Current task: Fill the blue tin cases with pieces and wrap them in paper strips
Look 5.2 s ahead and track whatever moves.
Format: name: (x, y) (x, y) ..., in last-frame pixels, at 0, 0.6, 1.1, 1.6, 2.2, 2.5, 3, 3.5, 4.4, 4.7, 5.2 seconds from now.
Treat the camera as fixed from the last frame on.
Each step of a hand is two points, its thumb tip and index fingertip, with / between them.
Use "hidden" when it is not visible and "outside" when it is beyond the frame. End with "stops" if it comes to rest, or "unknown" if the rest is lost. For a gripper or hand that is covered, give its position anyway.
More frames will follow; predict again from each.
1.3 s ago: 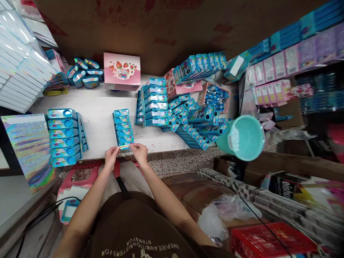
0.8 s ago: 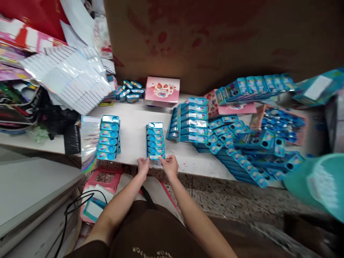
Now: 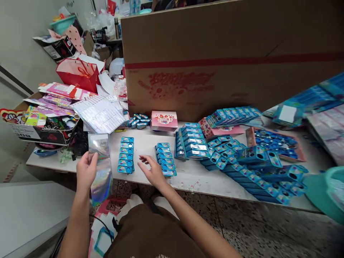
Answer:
holographic sticker sheet: (101, 168) (135, 185) (140, 180) (138, 178) (139, 179) (137, 180) (136, 180) (136, 180) (121, 151) (125, 145) (125, 145)
holographic sticker strip: hidden hidden hidden hidden hidden hidden hidden hidden (175, 170) (174, 169) (170, 164)
left hand: (98, 155)/(98, 156) (120, 163)/(110, 149) (131, 160)/(130, 161) (130, 157)/(130, 159) (129, 158)/(129, 159) (126, 160)/(128, 160) (125, 161)/(126, 161) (124, 161)/(125, 161) (140, 127)/(139, 120) (172, 174)/(172, 166) (167, 162)/(163, 163)
right hand: (139, 163)/(138, 157) (131, 169)/(128, 171) (136, 166)/(132, 160) (136, 164)/(133, 156) (132, 170)/(128, 160) (131, 170)/(129, 164) (131, 172)/(128, 163) (132, 170)/(129, 163) (185, 172)/(184, 174) (184, 168)/(183, 171) (177, 163)/(178, 166)

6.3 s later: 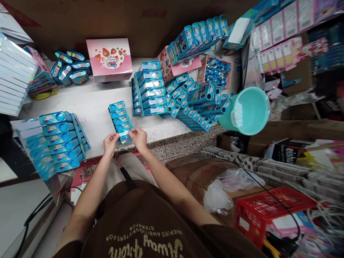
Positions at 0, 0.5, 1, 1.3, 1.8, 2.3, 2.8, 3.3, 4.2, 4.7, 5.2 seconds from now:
holographic sticker sheet: (31, 152) (31, 152) (31, 175) (4, 184) outside (61, 240) (75, 221) (69, 223) (26, 155) stops
holographic sticker strip: (124, 133) (125, 134) (119, 143) (119, 143) (119, 143) hidden hidden hidden hidden hidden hidden
holographic sticker strip: hidden hidden hidden hidden hidden hidden hidden hidden (124, 136) (122, 130) (121, 128)
left hand: (119, 134)/(117, 135) (119, 132)/(117, 135) (57, 187)/(29, 188) (20, 209)/(30, 194) unknown
right hand: (129, 132)/(130, 133) (128, 133)/(135, 132) (47, 177)/(51, 155) (13, 189)/(19, 167) (3, 257)/(25, 253) (39, 239)/(29, 227) (52, 225)/(36, 222) (46, 234)/(38, 231) (132, 135)/(131, 136) (129, 128)/(129, 130) (126, 125)/(126, 126)

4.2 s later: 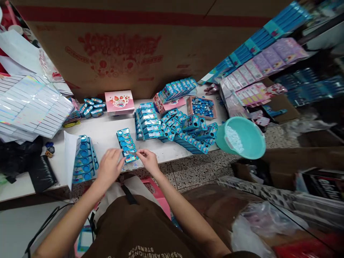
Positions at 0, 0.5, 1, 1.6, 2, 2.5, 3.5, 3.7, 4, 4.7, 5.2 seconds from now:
holographic sticker sheet: (71, 158) (71, 158) (71, 158) (71, 158) (71, 158) (71, 158) outside (55, 257) (62, 221) (72, 212) (71, 162)
left hand: (124, 157)/(123, 151) (127, 149)/(125, 150) (125, 149)/(124, 148) (124, 148)/(121, 148) (125, 148)/(122, 149) (111, 172)/(110, 169) outside outside/(16, 225) (44, 230)/(56, 212) (52, 215)/(64, 201) (74, 147)/(76, 145)
right hand: (137, 153)/(137, 154) (135, 149)/(135, 150) (133, 146)/(133, 148) (133, 146)/(133, 147) (133, 147)/(137, 146) (133, 149)/(135, 148) (35, 252)/(48, 249) (44, 251)/(60, 244) (70, 217)/(58, 208) (80, 208)/(72, 206) (120, 185)/(117, 185)

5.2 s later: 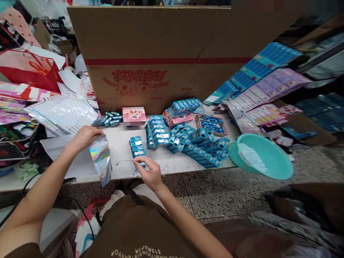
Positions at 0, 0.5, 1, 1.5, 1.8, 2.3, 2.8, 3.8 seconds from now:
holographic sticker sheet: (94, 154) (98, 152) (98, 152) (98, 152) (98, 152) (98, 152) (98, 152) (82, 165)
holographic sticker strip: (125, 161) (141, 152) (139, 149) (139, 149) (139, 150) (139, 149) (140, 150) (141, 159)
left hand: (102, 137)/(104, 136) (137, 148)/(135, 141) (136, 147)/(134, 150) (135, 148)/(134, 150) (135, 148)/(135, 150) (136, 148)/(135, 149) (138, 153)/(136, 154) (81, 183)/(86, 175)
right hand: (136, 162)/(133, 163) (148, 149)/(147, 151) (143, 146)/(143, 149) (143, 146)/(143, 148) (142, 146)/(142, 148) (142, 146)/(142, 148) (141, 147)/(145, 148) (86, 172)/(84, 156)

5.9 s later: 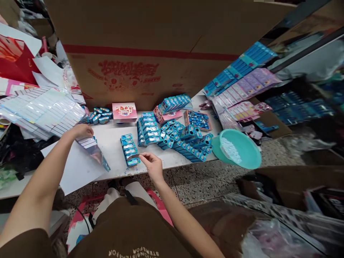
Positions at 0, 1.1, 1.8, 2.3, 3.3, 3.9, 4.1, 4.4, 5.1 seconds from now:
holographic sticker sheet: (83, 159) (75, 147) (75, 147) (75, 147) (73, 159) (49, 160) (76, 175) (110, 192) (98, 192)
holographic sticker strip: (134, 157) (129, 142) (128, 142) (129, 142) (127, 143) (127, 143) hidden hidden hidden
left hand: (93, 131)/(91, 133) (125, 142)/(124, 143) (125, 142)/(124, 143) (126, 142)/(124, 144) (79, 149)/(70, 148) (61, 209)/(66, 198) (76, 211)/(64, 200) (88, 202)/(68, 184) (104, 179)/(103, 183)
right hand: (140, 156)/(140, 156) (133, 140)/(133, 141) (133, 140)/(133, 141) (132, 141)/(138, 140) (131, 154)/(132, 151) (66, 192)/(64, 177) (84, 187)/(85, 188) (118, 196)/(116, 201) (115, 182)/(105, 172)

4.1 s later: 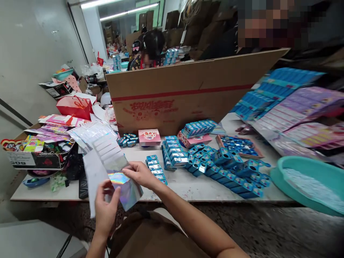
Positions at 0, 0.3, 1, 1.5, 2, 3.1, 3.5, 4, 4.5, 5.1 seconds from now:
holographic sticker sheet: (114, 173) (139, 190) (129, 189) (127, 186) (110, 166) (118, 158) stops
holographic sticker strip: hidden hidden hidden hidden (153, 164) (154, 156) stops
left hand: (117, 188)/(109, 181) (128, 173)/(119, 158) (136, 166)/(135, 172) (134, 162)/(134, 168) (121, 149)/(119, 153) (151, 155)/(150, 156) (151, 156)/(149, 157) (151, 157)/(149, 158) (151, 158)/(149, 161) (157, 170)/(156, 172)
right hand: (123, 171)/(123, 174) (146, 183)/(144, 188) (144, 173)/(137, 163) (143, 171)/(137, 164) (161, 164)/(160, 165) (159, 155)/(158, 157) (158, 156)/(158, 158) (159, 157)/(158, 158) (159, 156)/(160, 153) (175, 178)/(170, 185)

